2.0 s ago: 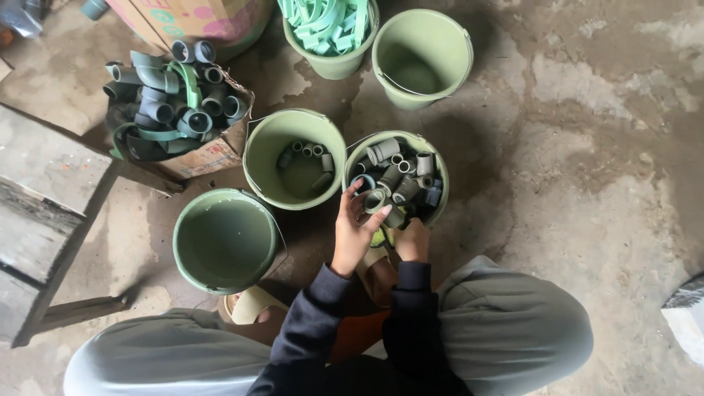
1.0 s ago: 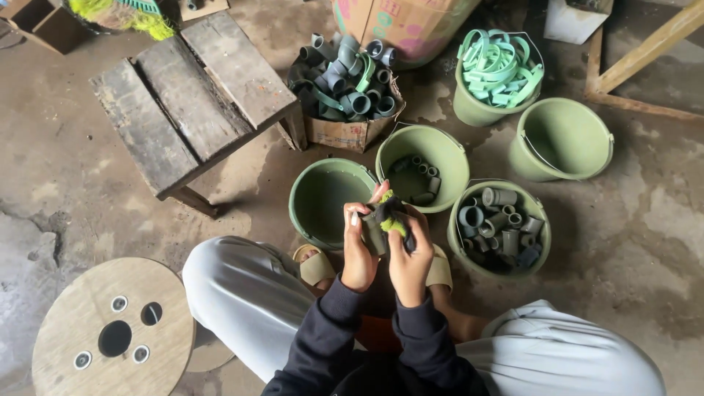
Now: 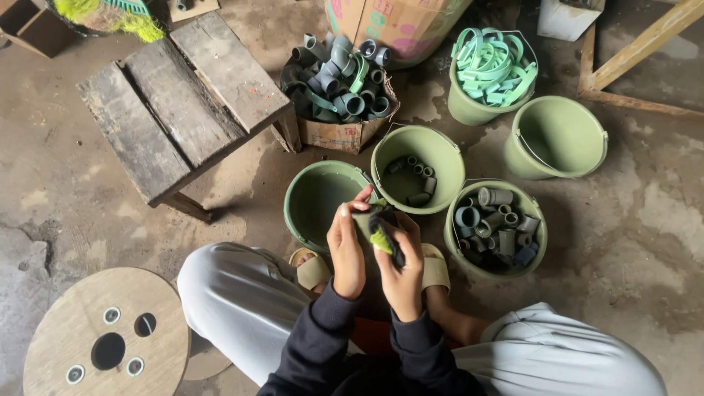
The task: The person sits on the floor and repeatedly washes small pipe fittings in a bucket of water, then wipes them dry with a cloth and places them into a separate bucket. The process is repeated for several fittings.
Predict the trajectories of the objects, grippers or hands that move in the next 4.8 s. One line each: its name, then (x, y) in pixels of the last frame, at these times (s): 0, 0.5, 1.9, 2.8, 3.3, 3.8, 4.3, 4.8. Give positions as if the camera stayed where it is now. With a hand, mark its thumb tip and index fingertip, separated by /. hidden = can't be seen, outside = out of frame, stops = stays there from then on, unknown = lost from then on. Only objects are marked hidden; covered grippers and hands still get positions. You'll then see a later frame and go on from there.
large gray-green pipe coupling: (366, 223) (369, 222) (355, 237) (369, 232) (338, 215) (363, 218) (388, 222) (396, 219)
yellow-green and black cloth: (384, 234) (385, 240) (379, 241) (382, 262) (375, 237) (380, 238) (398, 239) (409, 232)
left hand: (344, 206)/(370, 211) (344, 196)/(365, 197) (336, 202)/(373, 196) (338, 205)/(371, 200) (303, 191)/(331, 201) (330, 201)/(347, 205) (361, 215)/(371, 208) (374, 215)/(378, 202)
right hand: (380, 235)/(382, 223) (379, 240)/(381, 234) (374, 230)/(374, 223) (379, 219)/(373, 207) (379, 233)/(373, 224) (358, 244)/(371, 229) (373, 228)/(390, 218) (386, 235)/(405, 225)

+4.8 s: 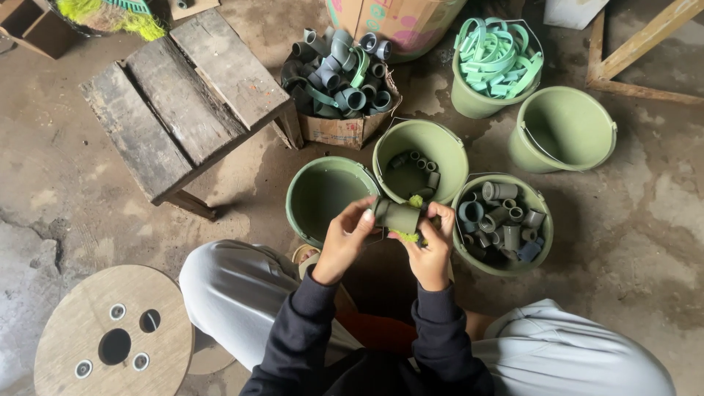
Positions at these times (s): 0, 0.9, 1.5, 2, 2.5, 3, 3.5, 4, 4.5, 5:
large gray-green pipe coupling: (397, 216) (393, 224) (392, 235) (349, 213) (365, 232) (375, 233) (391, 219) (390, 226) (389, 225) (396, 235)
yellow-green and black cloth: (410, 228) (410, 230) (402, 256) (405, 246) (383, 246) (391, 243) (402, 243) (402, 244) (408, 237) (405, 259)
left hand: (375, 212)/(379, 198) (379, 216)/(385, 207) (390, 249)/(397, 231) (347, 231)/(324, 172) (379, 259)/(348, 177) (355, 226)/(359, 233) (367, 235)/(363, 208) (376, 235)/(369, 217) (356, 219)/(373, 218) (387, 252)/(387, 226)
right hand: (387, 231)/(406, 222) (386, 242)/(410, 238) (426, 218)/(404, 228) (415, 226)/(412, 230) (367, 252)/(369, 235) (373, 251)/(394, 243) (394, 232)/(407, 229) (390, 241)/(405, 233) (395, 237)/(405, 237) (417, 232)/(411, 231)

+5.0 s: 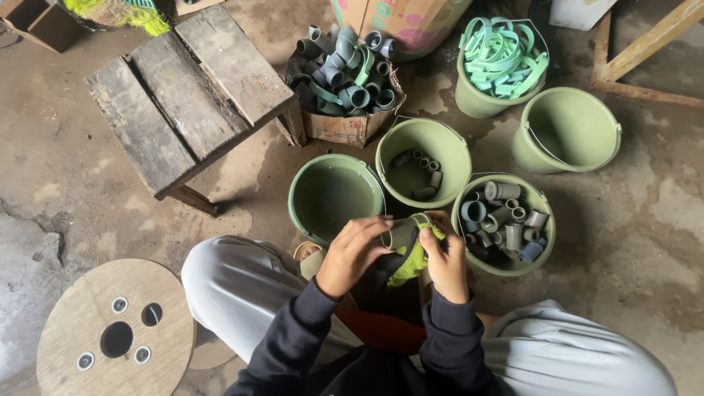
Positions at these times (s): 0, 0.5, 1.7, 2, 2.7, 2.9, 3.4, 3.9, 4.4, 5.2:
large gray-green pipe coupling: (400, 232) (403, 220) (402, 226) (410, 222) (407, 227) (392, 229) (366, 224) (380, 226) (392, 219) (411, 211)
yellow-green and black cloth: (409, 256) (410, 243) (415, 238) (410, 257) (406, 264) (407, 256) (420, 249) (396, 239) (404, 236) (440, 229)
left hand: (392, 249)/(392, 223) (386, 227)/(381, 202) (376, 217)/(384, 217) (389, 233)/(393, 209) (388, 240)/(391, 212) (399, 253)/(390, 205) (384, 238)/(372, 208) (386, 238)/(385, 206) (382, 227)/(374, 197) (405, 224)/(395, 205)
right hand: (422, 230)/(416, 229) (399, 233)/(414, 226) (405, 240)/(416, 234) (417, 230)/(421, 224) (430, 237)/(426, 233) (411, 237)/(402, 225) (418, 237)/(419, 223) (384, 246)/(396, 229) (393, 231)/(408, 231) (464, 212)/(452, 208)

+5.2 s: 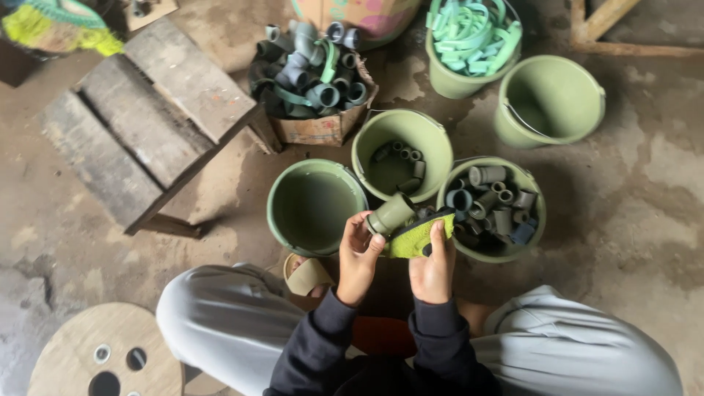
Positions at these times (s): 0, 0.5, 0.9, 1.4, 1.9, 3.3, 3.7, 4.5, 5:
large gray-green pipe coupling: (389, 216) (478, 197) (487, 213) stops
yellow-green and black cloth: (418, 236) (508, 228) (505, 228) (485, 239) stops
small gray-green pipe coupling: (408, 185) (408, 185) (408, 185) (408, 185) (391, 192) (351, 163) (309, 212) (312, 219) (322, 212)
left hand: (383, 233)/(372, 213) (465, 206)/(462, 198) (488, 217)/(477, 204) (389, 170)/(394, 170) (365, 163)/(374, 183) (336, 158)/(344, 151) (293, 204)/(297, 199) (312, 216)/(300, 211) (306, 209)/(314, 217)
right hand: (441, 216)/(429, 211) (532, 218)/(543, 226) (493, 230)/(525, 247) (446, 183)/(452, 170) (400, 179)/(407, 175) (358, 151)/(354, 141) (314, 208)/(309, 199) (329, 212)/(328, 211) (325, 214)/(311, 198)

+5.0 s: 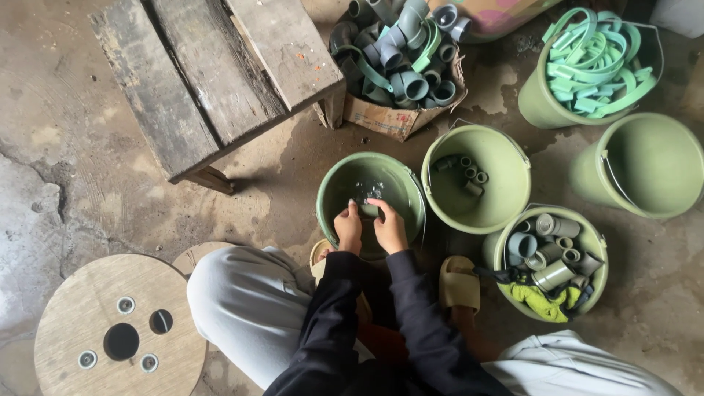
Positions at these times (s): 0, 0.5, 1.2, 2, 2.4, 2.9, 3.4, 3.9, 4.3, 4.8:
left hand: (352, 202)/(356, 211) (365, 208)/(363, 212) (369, 201)/(367, 210) (364, 201)/(363, 207) stops
right hand: (377, 219)/(368, 197) (376, 198)/(384, 207) (378, 210)/(380, 197) (377, 196)/(381, 199) (372, 197)/(379, 204) stops

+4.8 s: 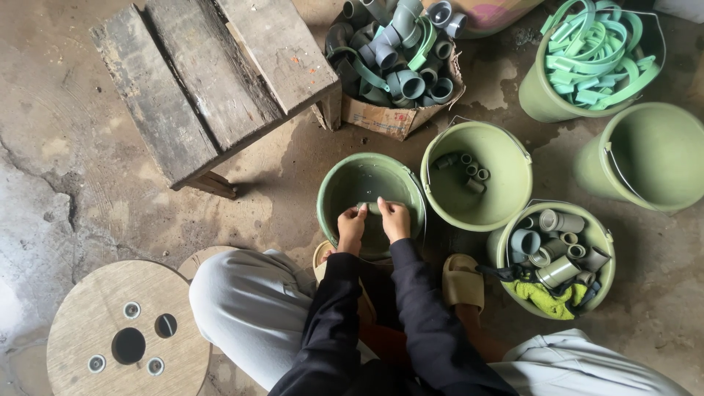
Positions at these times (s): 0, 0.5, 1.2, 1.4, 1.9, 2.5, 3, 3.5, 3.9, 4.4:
yellow-green and black cloth: (544, 297) (544, 297) (544, 297) (544, 297) (544, 297) (544, 297) (552, 295) (614, 322) outside (551, 360)
small gray-green pipe coupling: (372, 208) (363, 202) (383, 204) (407, 225) (392, 218) (480, 236) (556, 291) (562, 289) (587, 297) (510, 285)
left hand: (366, 203)/(364, 209) (374, 203)/(363, 203) (381, 212)/(374, 199) (400, 243)/(393, 223) (361, 231)/(362, 216) (491, 247)/(480, 228) (566, 282)/(553, 278) (571, 280)/(557, 277) (600, 278)/(606, 283) (506, 266)/(531, 250)
right hand: (379, 199)/(380, 207) (373, 215)/(388, 192) (388, 209)/(398, 194) (397, 229)/(415, 209) (381, 224)/(402, 205) (481, 252)/(488, 223) (538, 295)/(564, 292) (639, 328)/(638, 318) outside (570, 323)/(573, 325)

